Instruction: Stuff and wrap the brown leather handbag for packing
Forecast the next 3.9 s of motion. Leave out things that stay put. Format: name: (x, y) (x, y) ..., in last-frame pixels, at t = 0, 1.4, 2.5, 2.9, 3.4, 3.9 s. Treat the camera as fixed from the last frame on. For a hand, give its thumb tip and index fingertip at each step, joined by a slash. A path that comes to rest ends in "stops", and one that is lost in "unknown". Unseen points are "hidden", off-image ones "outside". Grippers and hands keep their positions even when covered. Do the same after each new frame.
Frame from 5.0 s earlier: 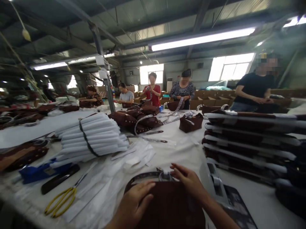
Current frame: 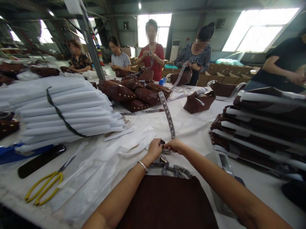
plastic-wrapped studded strap: (172, 132) (168, 131) (162, 122) (162, 119) (160, 110) (158, 106)
left hand: (163, 144)/(162, 141) (168, 136)/(166, 135) (159, 122)/(161, 121) (161, 119)/(161, 119) (162, 111)/(160, 111) (160, 103)/(159, 104)
right hand: (162, 145)/(165, 148) (171, 140)/(166, 138) (161, 129)/(160, 130) (164, 124)/(162, 124) (161, 118)/(160, 118) (159, 113)/(159, 112)

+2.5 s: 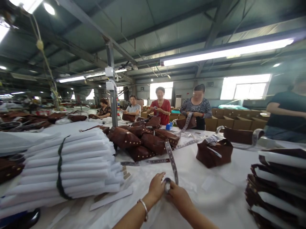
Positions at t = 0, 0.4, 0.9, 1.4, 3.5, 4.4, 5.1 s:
plastic-wrapped studded strap: (170, 181) (169, 177) (167, 164) (164, 158) (162, 151) (161, 154) (153, 135)
left hand: (166, 182)/(169, 179) (168, 177)/(169, 177) (169, 165)/(167, 164) (166, 154)/(165, 155) (158, 149)/(159, 151) (161, 154)/(160, 153) (157, 150)/(152, 147)
right hand: (170, 194)/(168, 196) (174, 187)/(170, 185) (168, 176)/(167, 175) (166, 167)/(165, 166) (174, 148)/(172, 139) unknown

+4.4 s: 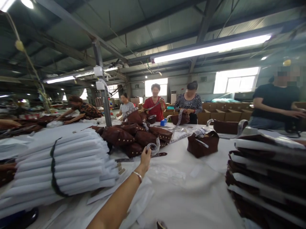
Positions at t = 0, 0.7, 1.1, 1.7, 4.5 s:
brown leather handbag: (162, 226) outside outside outside outside
plastic-wrapped studded strap: (153, 148) (145, 131) stops
left hand: (152, 148)/(151, 147) (147, 145)/(144, 143) (149, 178)/(151, 169) unknown

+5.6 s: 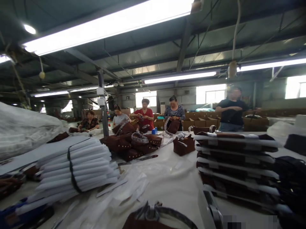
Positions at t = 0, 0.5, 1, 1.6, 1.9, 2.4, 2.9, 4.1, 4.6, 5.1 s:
white foam roll: hidden hidden hidden hidden hidden hidden hidden hidden (79, 177) (122, 164)

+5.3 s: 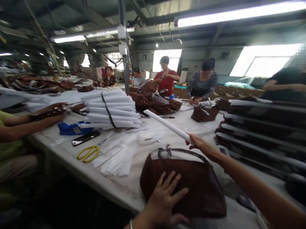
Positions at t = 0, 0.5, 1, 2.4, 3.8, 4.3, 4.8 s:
brown leather handbag: (182, 184) (180, 180) (181, 179) (180, 177) (179, 176) (175, 171) (176, 173)
white foam roll: (168, 125) outside (182, 206) (179, 199) hidden hidden (180, 195)
left hand: (187, 220)/(188, 188) (175, 203)/(189, 189) (174, 205)/(190, 190) (182, 200)/(192, 190) (187, 198)/(190, 191) (182, 194)/(185, 185) (179, 199)/(186, 188)
right hand: (189, 135)/(182, 134) outside (222, 218)/(211, 206) (214, 204)/(218, 194) unknown

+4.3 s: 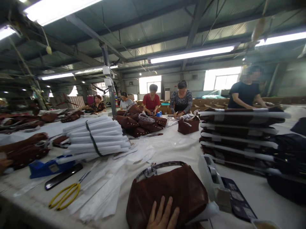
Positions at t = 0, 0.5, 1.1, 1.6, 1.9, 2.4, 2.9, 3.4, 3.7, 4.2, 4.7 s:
brown leather handbag: (166, 194) (166, 196) (163, 188) (160, 191) (159, 190) (162, 191) (158, 173) (160, 171) (162, 180) (163, 179) (163, 186)
white foam roll: hidden (173, 223) (169, 216) (164, 216) (164, 214) (170, 216) (162, 181) (162, 179) (167, 193) (168, 192) (170, 209)
thin white wrapping strip: hidden hidden hidden (104, 184) (100, 180) (160, 116) outside (191, 220) outside outside outside
left hand: (175, 222)/(178, 209) (172, 228)/(177, 212) (172, 218)/(174, 206) (174, 219)/(176, 206) (175, 219)/(176, 206) (169, 214)/(173, 203) (155, 185)/(163, 169) (155, 186)/(161, 168) (157, 201)/(168, 182) (157, 199)/(168, 182) (163, 210)/(173, 198)

